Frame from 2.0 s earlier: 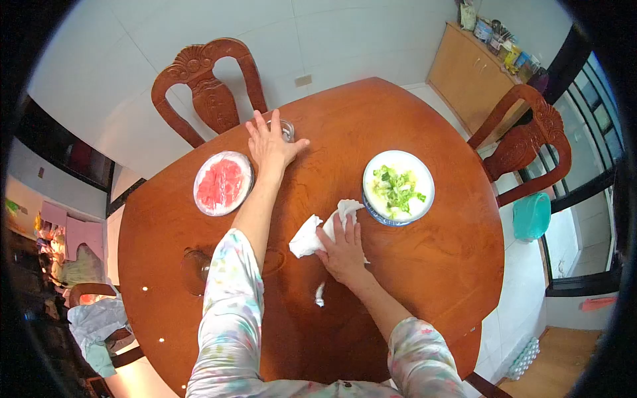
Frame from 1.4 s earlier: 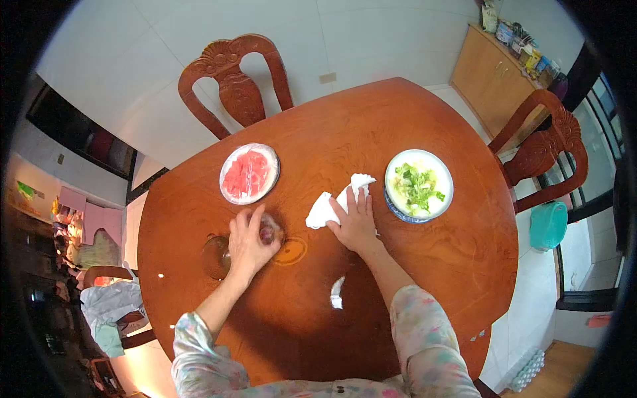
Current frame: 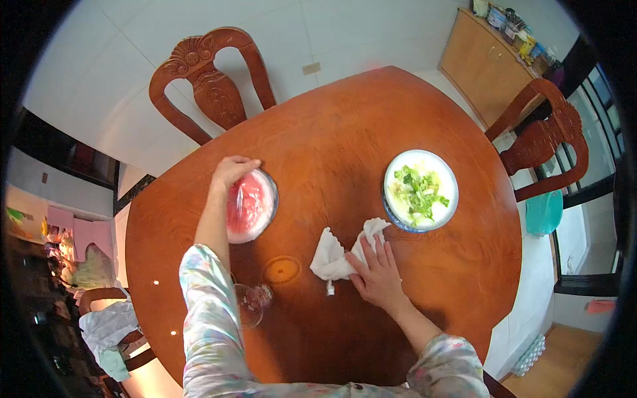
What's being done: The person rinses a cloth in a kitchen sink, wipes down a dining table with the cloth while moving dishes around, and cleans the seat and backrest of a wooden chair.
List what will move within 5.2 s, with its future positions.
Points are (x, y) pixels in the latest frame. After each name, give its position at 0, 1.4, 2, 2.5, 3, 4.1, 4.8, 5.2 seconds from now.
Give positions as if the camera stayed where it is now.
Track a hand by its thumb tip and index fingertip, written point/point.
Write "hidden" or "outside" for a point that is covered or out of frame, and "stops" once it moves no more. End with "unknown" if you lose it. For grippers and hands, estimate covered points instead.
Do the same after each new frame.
white cloth: (346, 253) (443, 276) (319, 185) (322, 118) (340, 195) (459, 178) (428, 230) (440, 294)
plastic-wrapped dish of red food: (248, 205) (285, 297) stops
dish of green vegetables: (420, 190) (420, 190) (420, 190) (420, 190) (420, 190) (404, 202) (355, 258) (357, 286)
left hand: (258, 163)/(251, 164) (434, 304)/(440, 281) (320, 195)/(302, 175) (315, 125)/(312, 120) (327, 211)/(328, 197) (434, 183)/(436, 176) (397, 240)/(401, 236) (415, 308)/(419, 298)
right hand: (353, 275)/(350, 254) (442, 293)/(447, 276) (327, 198)/(324, 182) (323, 128)/(324, 113) (346, 217)/(350, 196) (445, 194)/(452, 176) (411, 255)/(420, 233) (426, 317)/(436, 298)

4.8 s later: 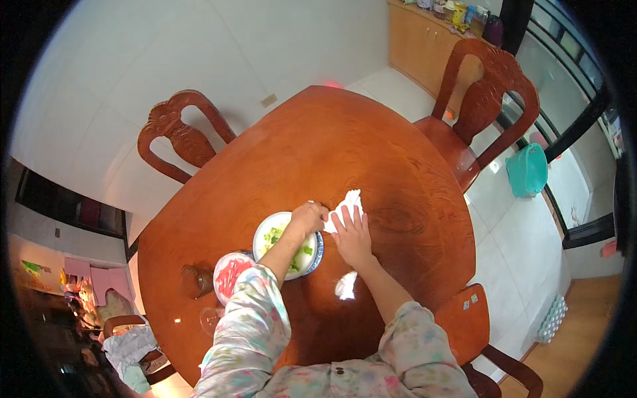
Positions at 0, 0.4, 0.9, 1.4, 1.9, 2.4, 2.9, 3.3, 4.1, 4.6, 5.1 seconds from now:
white cloth: (343, 211) (373, 266) (358, 264) (359, 162) (211, 199) (314, 109) (442, 210) (404, 309) (329, 359) (243, 356) (204, 367)
dish of green vegetables: (288, 245) (293, 266) stops
left hand: (321, 225)/(324, 221) (351, 281)/(355, 272) (359, 298)/(356, 275) (342, 176)/(347, 166) (212, 224)/(209, 214) (300, 123)/(302, 114) (420, 219)/(433, 208) (379, 313)/(393, 304) (324, 373)/(322, 360) (243, 366)/(242, 355) (212, 382)/(206, 374)
right hand: (334, 235)/(334, 215) (366, 289)/(367, 269) (367, 272)/(362, 254) (361, 172)/(362, 154) (216, 204)/(210, 197) (317, 113)/(317, 102) (445, 222)/(450, 204) (400, 320)/(412, 305) (336, 371)/(333, 357) (258, 371)/(243, 357) (215, 379)/(204, 371)

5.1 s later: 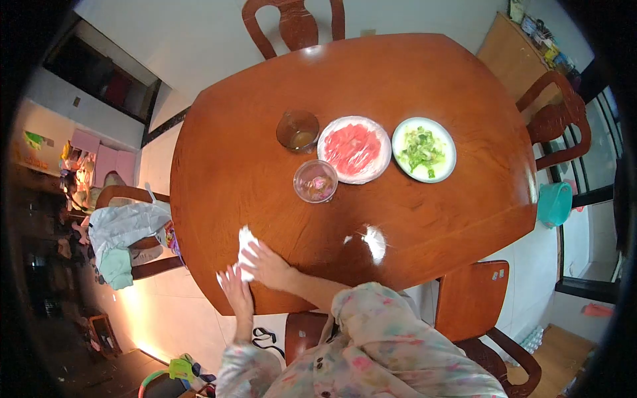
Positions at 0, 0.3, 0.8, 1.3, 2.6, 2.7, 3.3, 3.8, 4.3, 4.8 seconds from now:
white cloth: (242, 257) (332, 272) (485, 226) (355, 260) (254, 218) (229, 224) (221, 283) (189, 208) (366, 253) (519, 203)
left hand: (244, 281)/(238, 268) (337, 301)/(328, 278) (481, 240)/(484, 224) (336, 254)/(337, 243) (264, 227)/(260, 216) (242, 230)/(237, 219) (235, 288)/(229, 277) (194, 212)/(194, 207) (368, 277)/(375, 260) (517, 218)/(523, 208)
right hand: (254, 275)/(242, 262) (349, 292)/(340, 276) (484, 238)/(489, 222) (369, 249)/(366, 237) (275, 229)/(268, 215) (247, 231)/(242, 217) (245, 287)/(230, 275) (203, 221)/(203, 210) (383, 285)/(384, 267) (519, 224)/(525, 214)

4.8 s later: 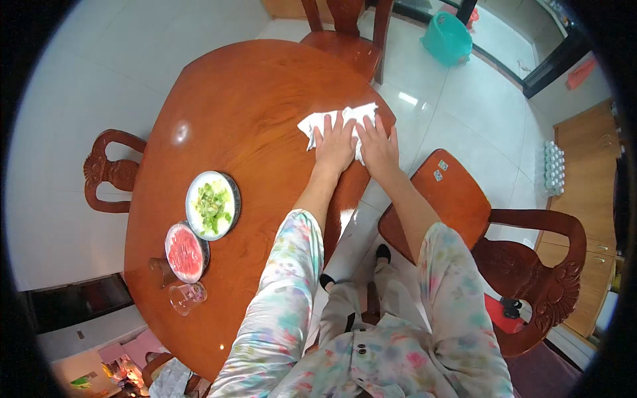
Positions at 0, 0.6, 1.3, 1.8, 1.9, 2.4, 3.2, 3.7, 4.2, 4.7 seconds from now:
white cloth: (338, 124) (260, 290) (355, 155) (344, 184) (326, 219) (453, 296) (558, 287) (538, 231) (547, 162) (513, 56)
left hand: (354, 140)/(352, 120) (279, 301)/(271, 287) (374, 178)/(370, 153) (359, 211)/(357, 185) (340, 243)/(340, 221) (441, 302)/(448, 281) (562, 286)/(559, 275) (539, 231)/(534, 224) (548, 163)/(542, 157) (513, 53)/(508, 54)
right hand: (364, 141)/(360, 124) (287, 301)/(278, 286) (380, 176)/(375, 157) (365, 207)/(361, 187) (349, 237)/(342, 220) (519, 387)/(530, 379) (547, 324)/(548, 318) (559, 251)/(559, 247) (572, 194)/(570, 197) (523, 74)/(519, 74)

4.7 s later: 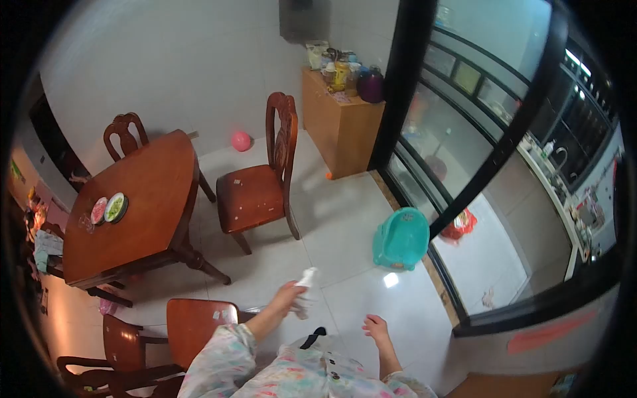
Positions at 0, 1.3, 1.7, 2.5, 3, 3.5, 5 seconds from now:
white cloth: (305, 292) (310, 67) (318, 75) (295, 69) (226, 91) (236, 113) (177, 152)
baby bottle with white lid and handles: (329, 75) (329, 75) (330, 73) (297, 68) (218, 91) (179, 122) (126, 149)
left hand: (304, 288)/(306, 287) (306, 62)/(306, 66) (315, 70)/(315, 74) (291, 61)/(290, 62) (218, 88)/(216, 94) (232, 111)/(232, 120) (178, 148)/(174, 152)
right hand: (365, 319)/(366, 317) (333, 79)/(336, 76) (336, 72)/(338, 69) (301, 70)/(301, 69) (224, 87)/(224, 87) (183, 121)/(183, 123) (169, 149)/(166, 154)

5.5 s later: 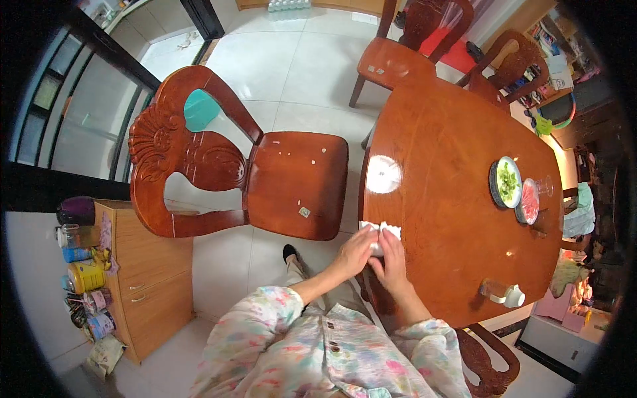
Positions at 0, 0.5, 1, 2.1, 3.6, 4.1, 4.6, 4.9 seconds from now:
white cloth: (379, 237) (395, 171) (371, 264) (163, 194) (261, 174) (275, 160) (328, 167) (271, 197)
left hand: (371, 247)/(377, 233) (406, 182)/(409, 174) (366, 278)/(375, 268) (137, 209)/(142, 197) (149, 113)/(137, 112) (153, 118)/(134, 115) (147, 128)/(138, 111) (255, 197)/(251, 178)
right hand: (369, 259)/(380, 236) (414, 173)/(409, 172) (374, 279)/(373, 266) (166, 201)/(166, 188) (266, 184)/(260, 178) (276, 170)/(272, 162) (321, 177)/(324, 164) (278, 206)/(268, 201)

